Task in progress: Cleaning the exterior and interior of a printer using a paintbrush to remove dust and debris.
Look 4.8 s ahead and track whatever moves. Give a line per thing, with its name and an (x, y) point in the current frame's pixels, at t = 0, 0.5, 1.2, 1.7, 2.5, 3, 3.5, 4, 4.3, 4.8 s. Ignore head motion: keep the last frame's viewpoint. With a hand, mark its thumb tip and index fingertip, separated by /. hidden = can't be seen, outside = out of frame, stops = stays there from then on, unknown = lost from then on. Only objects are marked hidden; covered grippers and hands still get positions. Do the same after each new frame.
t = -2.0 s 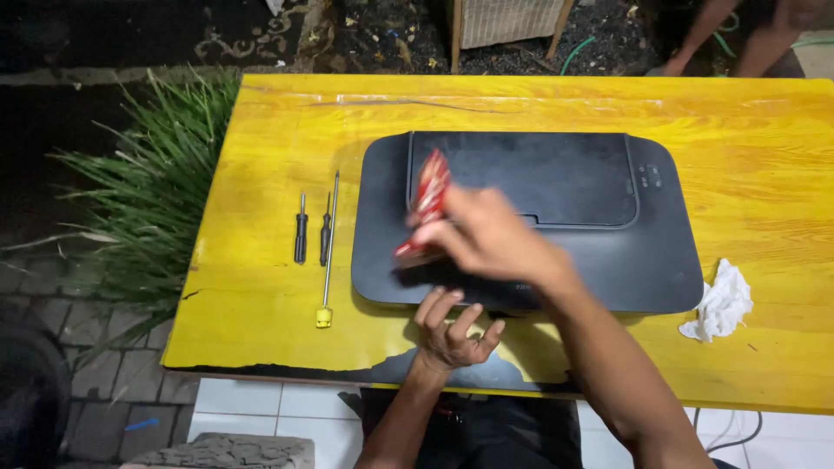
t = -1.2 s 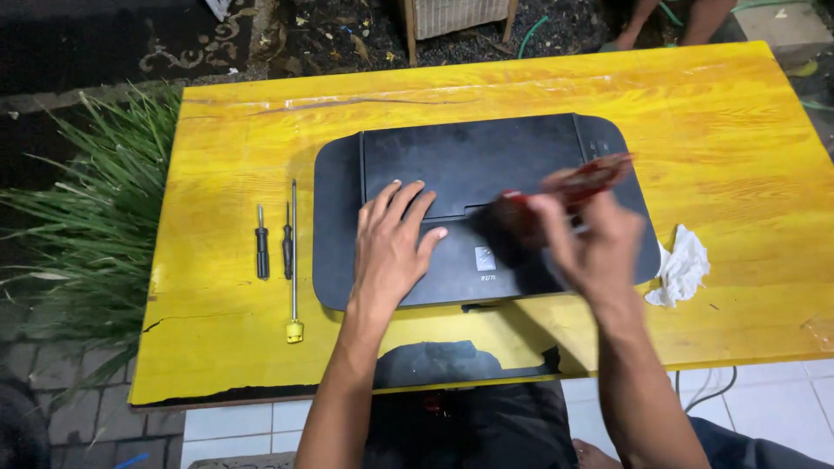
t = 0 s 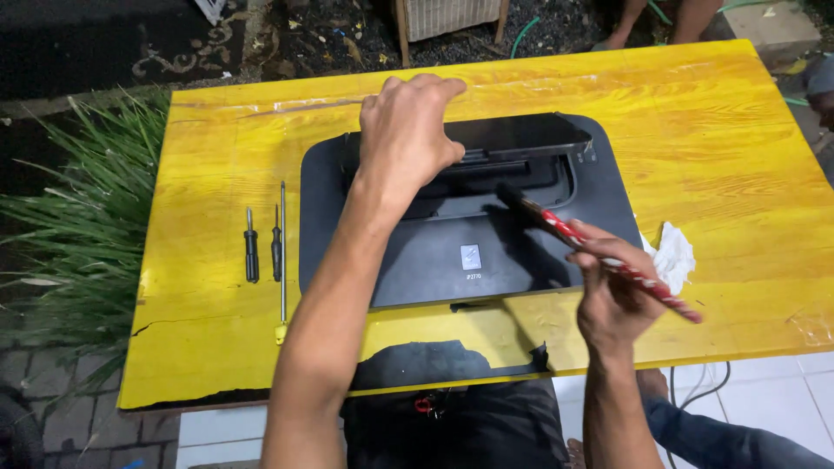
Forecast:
red-handled paintbrush: (580, 244) (535, 206) (463, 136) (404, 149) (399, 136) (376, 150) (575, 136) (613, 116) (471, 169) (514, 125)
black printer lid: (469, 135) (467, 84) (445, 74) (449, 74) (455, 75) (453, 75) stops
left hand: (451, 149)/(458, 83) (454, 40)/(431, 55) (337, 82)/(334, 71) (334, 89)/(335, 81) (340, 94)/(337, 82) (302, 88)/(340, 86) (383, 114)/(328, 67) (374, 109)/(326, 58) (369, 101)/(330, 61) (410, 117)/(320, 54)
right hand: (578, 252)/(585, 248) (526, 207)/(536, 185) (450, 156)/(455, 125) (404, 177)/(389, 147) (392, 155)/(386, 133) (379, 156)/(374, 154) (572, 128)/(578, 121) (610, 102)/(628, 96) (473, 175)/(475, 167) (516, 117)/(514, 111)

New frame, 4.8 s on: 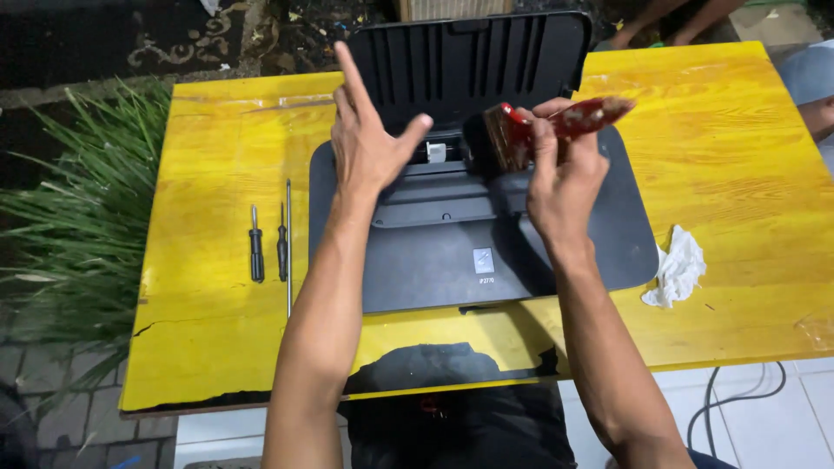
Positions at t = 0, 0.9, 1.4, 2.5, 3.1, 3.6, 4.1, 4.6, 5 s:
red-handled paintbrush: (541, 128) (499, 98) (503, 84) (556, 117) (414, 163) (435, 126) (420, 145) (401, 110) (420, 110)
white paper guide: (437, 152) (391, 157) stops
left hand: (425, 115)/(336, 49) (379, 150)/(362, 56) (346, 100)/(280, 53) (344, 94)/(343, 79) (305, 91)/(337, 86) (312, 90)/(341, 85) (358, 96)/(357, 110) (345, 93)/(357, 94) (345, 92)/(347, 120)
right hand: (544, 120)/(541, 113) (497, 90)/(497, 81) (500, 68)/(531, 51) (559, 124)/(560, 117) (429, 148)/(433, 131) (455, 134)/(450, 127) (401, 153)/(407, 143) (393, 112)/(410, 106) (435, 111)/(413, 109)

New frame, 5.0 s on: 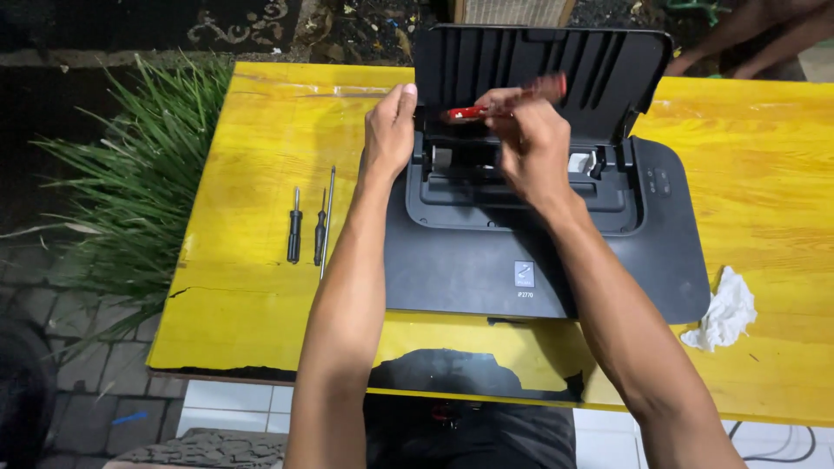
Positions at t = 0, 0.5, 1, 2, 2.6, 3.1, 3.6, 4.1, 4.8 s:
red-handled paintbrush: (489, 113) (496, 115) (505, 120) (401, 180) (462, 193) (623, 207) (737, 222) (718, 224) (720, 203)
white paper guide: (440, 158) (440, 158) (440, 158) (440, 158) (440, 158) (440, 158) (454, 157) (466, 156) (504, 157)
white paper guide: (581, 163) (581, 163) (581, 163) (581, 163) (581, 163) (581, 163) (581, 163) (570, 161) (529, 159)
left hand: (410, 87)/(406, 116) (412, 89)/(408, 117) (431, 99)/(417, 111) (312, 287)/(298, 241) (296, 301)/(284, 249) (402, 230)/(410, 221) (439, 159)/(436, 153) (459, 151)/(448, 153) (478, 167)/(491, 162)
right hand: (503, 116)/(483, 111) (475, 130)/(489, 99) (489, 120)/(495, 119) (396, 185)/(400, 193) (446, 200)/(445, 189) (610, 213)/(616, 192) (738, 216)/(753, 210) (721, 220)/(732, 214) (717, 199)/(748, 209)

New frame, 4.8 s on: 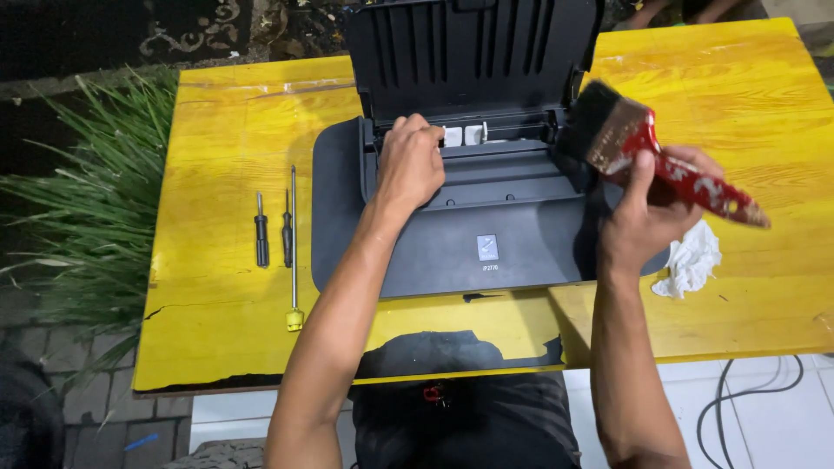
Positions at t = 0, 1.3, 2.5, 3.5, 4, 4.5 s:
red-handled paintbrush: (652, 154) (545, 46) (485, 122) (589, 148) (556, 178) (400, 174)
left hand: (429, 149)/(441, 142) (354, 103)/(360, 90) (313, 101)/(315, 84) (368, 92)/(334, 58) (349, 88)/(334, 58) (234, 106)/(281, 64)
right hand: (649, 151)/(677, 156) (539, 54)/(536, 42) (469, 127)/(477, 97) (573, 148)/(594, 140) (537, 182)/(545, 178) (386, 174)/(397, 165)

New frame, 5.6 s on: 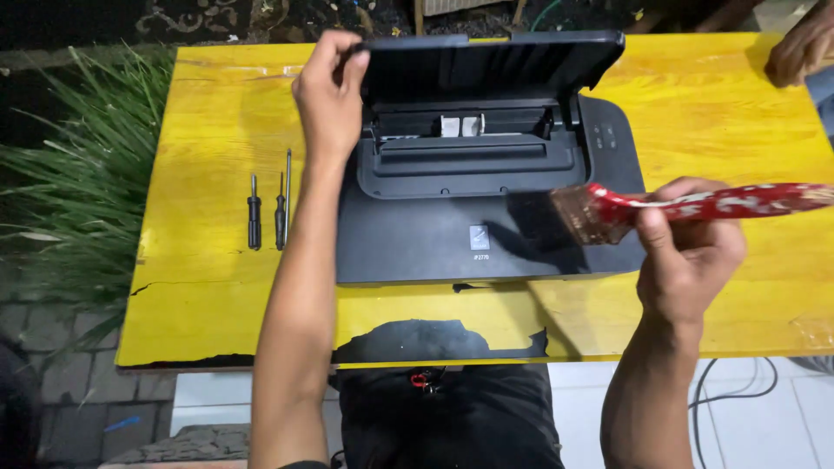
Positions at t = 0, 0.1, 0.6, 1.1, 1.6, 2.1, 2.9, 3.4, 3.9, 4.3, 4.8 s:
red-handled paintbrush: (645, 211) (663, 211) (648, 158) (458, 114) (422, 101) (400, 149) (576, 167) (581, 211) (668, 197) (690, 190) (651, 122)
black printer lid: (482, 68) (484, 89) (476, 138) (478, 145) stops
left hand: (360, 56)/(359, 55) (365, 97)/(369, 87) (368, 179)/(380, 161) (384, 206)/(379, 183) (459, 268)/(422, 199) (462, 291)/(432, 212) (469, 284)/(437, 195) (469, 284)/(439, 196) (543, 306)/(538, 199) (554, 281)/(563, 197) (557, 282)/(564, 198)
right hand: (650, 205)/(660, 204) (671, 209)/(695, 195) (632, 155)/(688, 137) (478, 131)/(464, 95) (415, 97)/(427, 74) (393, 159)/(394, 139) (600, 134)/(603, 132) (602, 183)/(612, 179) (635, 205)/(656, 191) (658, 193)/(669, 188) (649, 122)/(650, 118)

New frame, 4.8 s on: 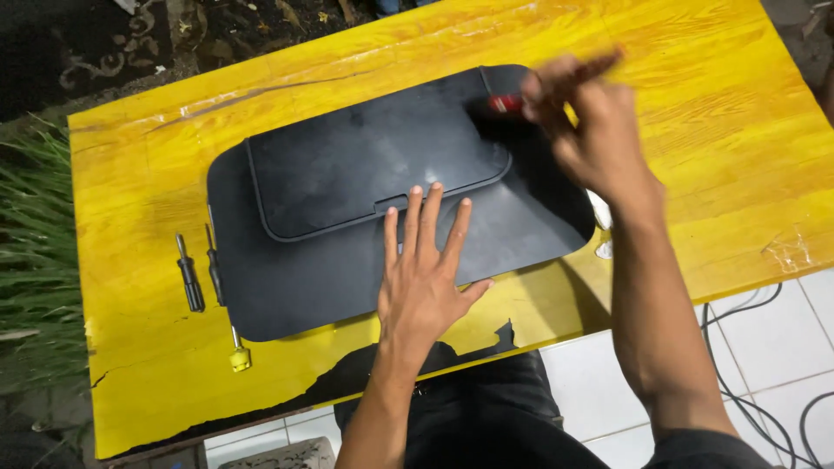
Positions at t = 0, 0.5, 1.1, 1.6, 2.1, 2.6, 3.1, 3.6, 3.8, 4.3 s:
red-handled paintbrush: (534, 98) (599, 74) (607, 152) (438, 224) (274, 221) (175, 190) (127, 198) (138, 264) (187, 272) (222, 267)
left hand: (491, 283)/(467, 200) (491, 283)/(467, 201) (488, 283)/(462, 203) (438, 311)/(348, 252) (328, 270)/(255, 217) (255, 235)/(171, 173) (209, 239)/(124, 181) (173, 282)/(122, 256) (222, 282)/(166, 270) (238, 296)/(208, 273)
right hand: (533, 97)/(530, 94) (574, 75)/(585, 69) (579, 155)/(599, 144) (422, 232)/(425, 221) (358, 281)/(335, 227) (374, 301)/(367, 291) (375, 303)/(370, 295) (374, 304)/(370, 296) (373, 303)/(368, 295) (379, 302)/(374, 292)

